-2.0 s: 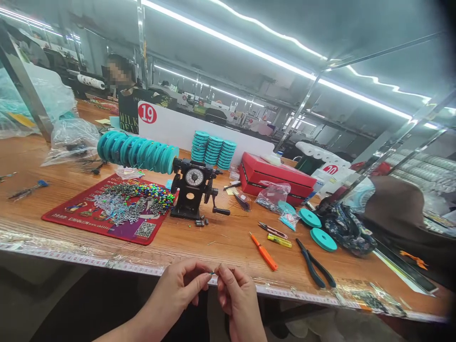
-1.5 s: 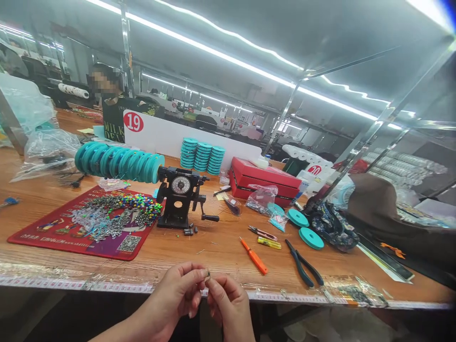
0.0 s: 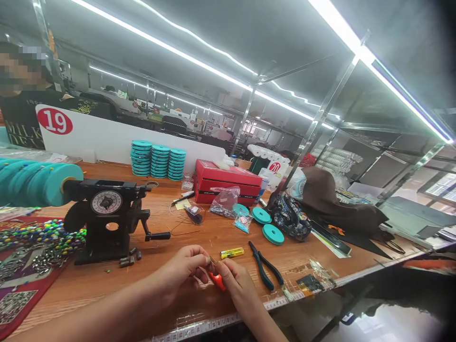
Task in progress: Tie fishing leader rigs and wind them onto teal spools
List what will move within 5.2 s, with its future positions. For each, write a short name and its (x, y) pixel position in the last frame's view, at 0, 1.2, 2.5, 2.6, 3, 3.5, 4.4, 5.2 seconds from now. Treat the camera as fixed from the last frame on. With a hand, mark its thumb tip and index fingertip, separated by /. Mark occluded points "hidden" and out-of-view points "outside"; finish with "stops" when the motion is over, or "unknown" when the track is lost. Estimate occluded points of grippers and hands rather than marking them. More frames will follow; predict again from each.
fishing leader rig with small beads: (211, 266) (177, 275) outside outside outside outside outside outside
pink thread snips: (217, 269) (239, 263) stops
left hand: (213, 259)/(208, 261) (176, 269)/(170, 276) outside outside outside outside outside outside
right hand: (218, 261)/(216, 281) (186, 277)/(187, 275) (21, 288)/(15, 300) (22, 285)/(17, 297) (18, 283)/(12, 297) (29, 275)/(25, 289) outside (5, 340)/outside

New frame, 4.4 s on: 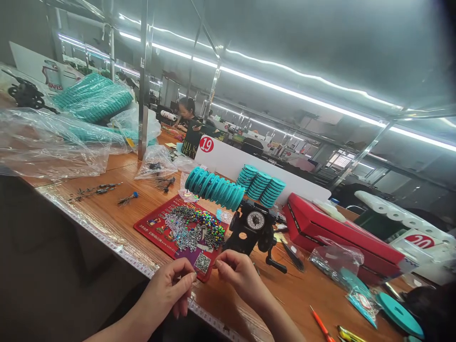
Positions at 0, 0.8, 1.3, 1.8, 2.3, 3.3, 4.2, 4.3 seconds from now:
fishing leader rig with small beads: (204, 272) (204, 297) (201, 313) outside outside outside outside outside
left hand: (199, 271)/(194, 284) (199, 300)/(194, 311) (195, 316)/(190, 329) outside outside outside outside outside
right hand: (217, 262)/(214, 271) (223, 297)/(212, 292) (223, 317)/(217, 318) outside outside outside outside outside

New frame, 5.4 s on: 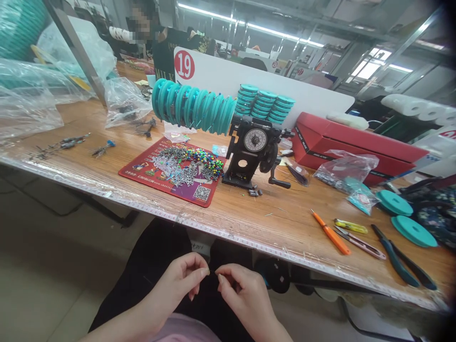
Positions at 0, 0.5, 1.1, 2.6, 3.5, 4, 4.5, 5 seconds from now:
fishing leader rig with small beads: (212, 273) (216, 277) (215, 276) (213, 280) (211, 277) (213, 279) (212, 286) (214, 286)
left hand: (210, 269)/(207, 277) (216, 274)/(211, 290) (211, 268)/(210, 282) (208, 279)/(212, 283) (213, 269)/(208, 277) (213, 274)/(211, 272) (214, 286)/(209, 291) (216, 286)/(212, 297)
right hand: (224, 278)/(215, 279) (224, 281)/(216, 287) (222, 281)/(217, 289) (224, 284)/(219, 290) (220, 282)/(216, 289) (221, 283)/(217, 291) (222, 285)/(219, 292) (222, 287)/(220, 294)

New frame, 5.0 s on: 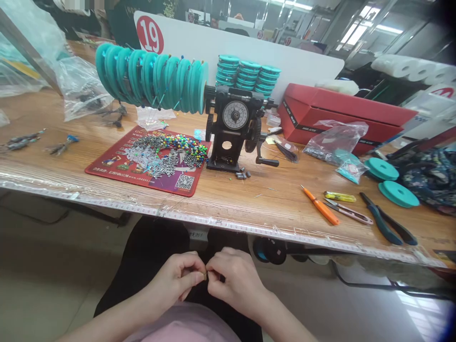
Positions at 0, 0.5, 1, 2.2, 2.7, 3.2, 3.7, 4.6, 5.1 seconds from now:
fishing leader rig with small beads: (206, 274) (207, 270) (197, 264) (190, 263) (191, 269) (196, 271) (196, 265) (196, 264) (193, 262)
left hand: (207, 274)/(204, 285) (205, 266)/(203, 274) (187, 265)/(188, 277) (174, 271)/(181, 257) (182, 271)/(188, 274) (182, 277)/(187, 282) (184, 268)/(187, 277) (188, 264)/(187, 277) (190, 261)/(188, 275)
right hand: (215, 273)/(213, 280) (217, 270)/(211, 277) (223, 266)/(215, 272) (218, 264)/(209, 274) (213, 266)/(205, 274) (216, 266)/(209, 273) (217, 265)/(210, 271) (217, 264)/(209, 274) (206, 270)/(198, 254)

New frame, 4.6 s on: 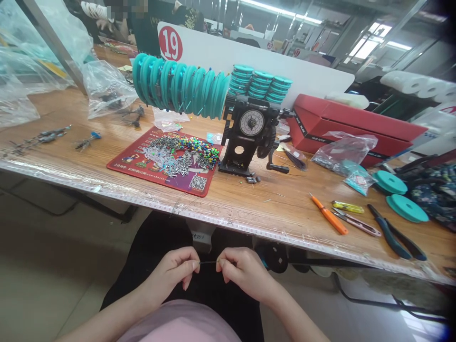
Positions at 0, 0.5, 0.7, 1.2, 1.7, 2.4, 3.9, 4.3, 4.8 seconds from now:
fishing leader rig with small beads: (207, 262) (204, 260) (204, 265) (206, 262) (204, 266) (208, 263) (201, 255) (193, 266) (192, 270)
left hand: (199, 261)/(198, 274) (201, 259)/(199, 272) (203, 262)/(201, 276) (200, 263)/(198, 275) (202, 264)/(200, 277) (201, 264)/(200, 277) (180, 252)/(179, 271) (169, 244)/(166, 262) (174, 247)/(173, 264)
right hand: (227, 264)/(219, 273) (217, 268)/(209, 253) (209, 265)/(208, 265) (223, 261)/(221, 266) (212, 270)/(210, 264) (225, 263)/(220, 266) (231, 258)/(224, 262) (225, 260)/(219, 265) (223, 261)/(216, 263)

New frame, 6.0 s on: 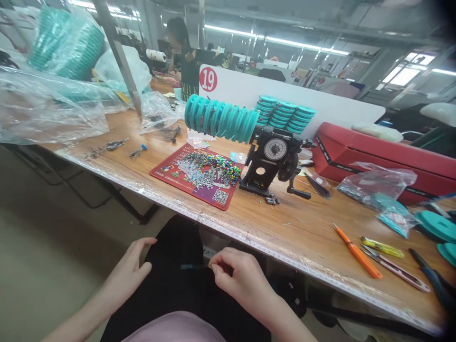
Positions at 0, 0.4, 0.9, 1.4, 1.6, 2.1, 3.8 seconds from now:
fishing leader rig with small beads: (192, 266) (202, 268) (205, 269) (205, 269) (207, 275) (210, 270) (248, 166)
left hand: (154, 264)/(160, 244) (196, 270)/(196, 278) (196, 272)/(192, 285) (202, 271)/(197, 284) (204, 275)/(199, 291) (205, 271)/(197, 285) (239, 167)/(236, 182)
right hand: (220, 270)/(212, 274) (221, 270)/(213, 274) (225, 264)/(217, 268) (208, 269)/(205, 267) (210, 268)/(205, 276) (223, 269)/(217, 275) (273, 154)/(261, 155)

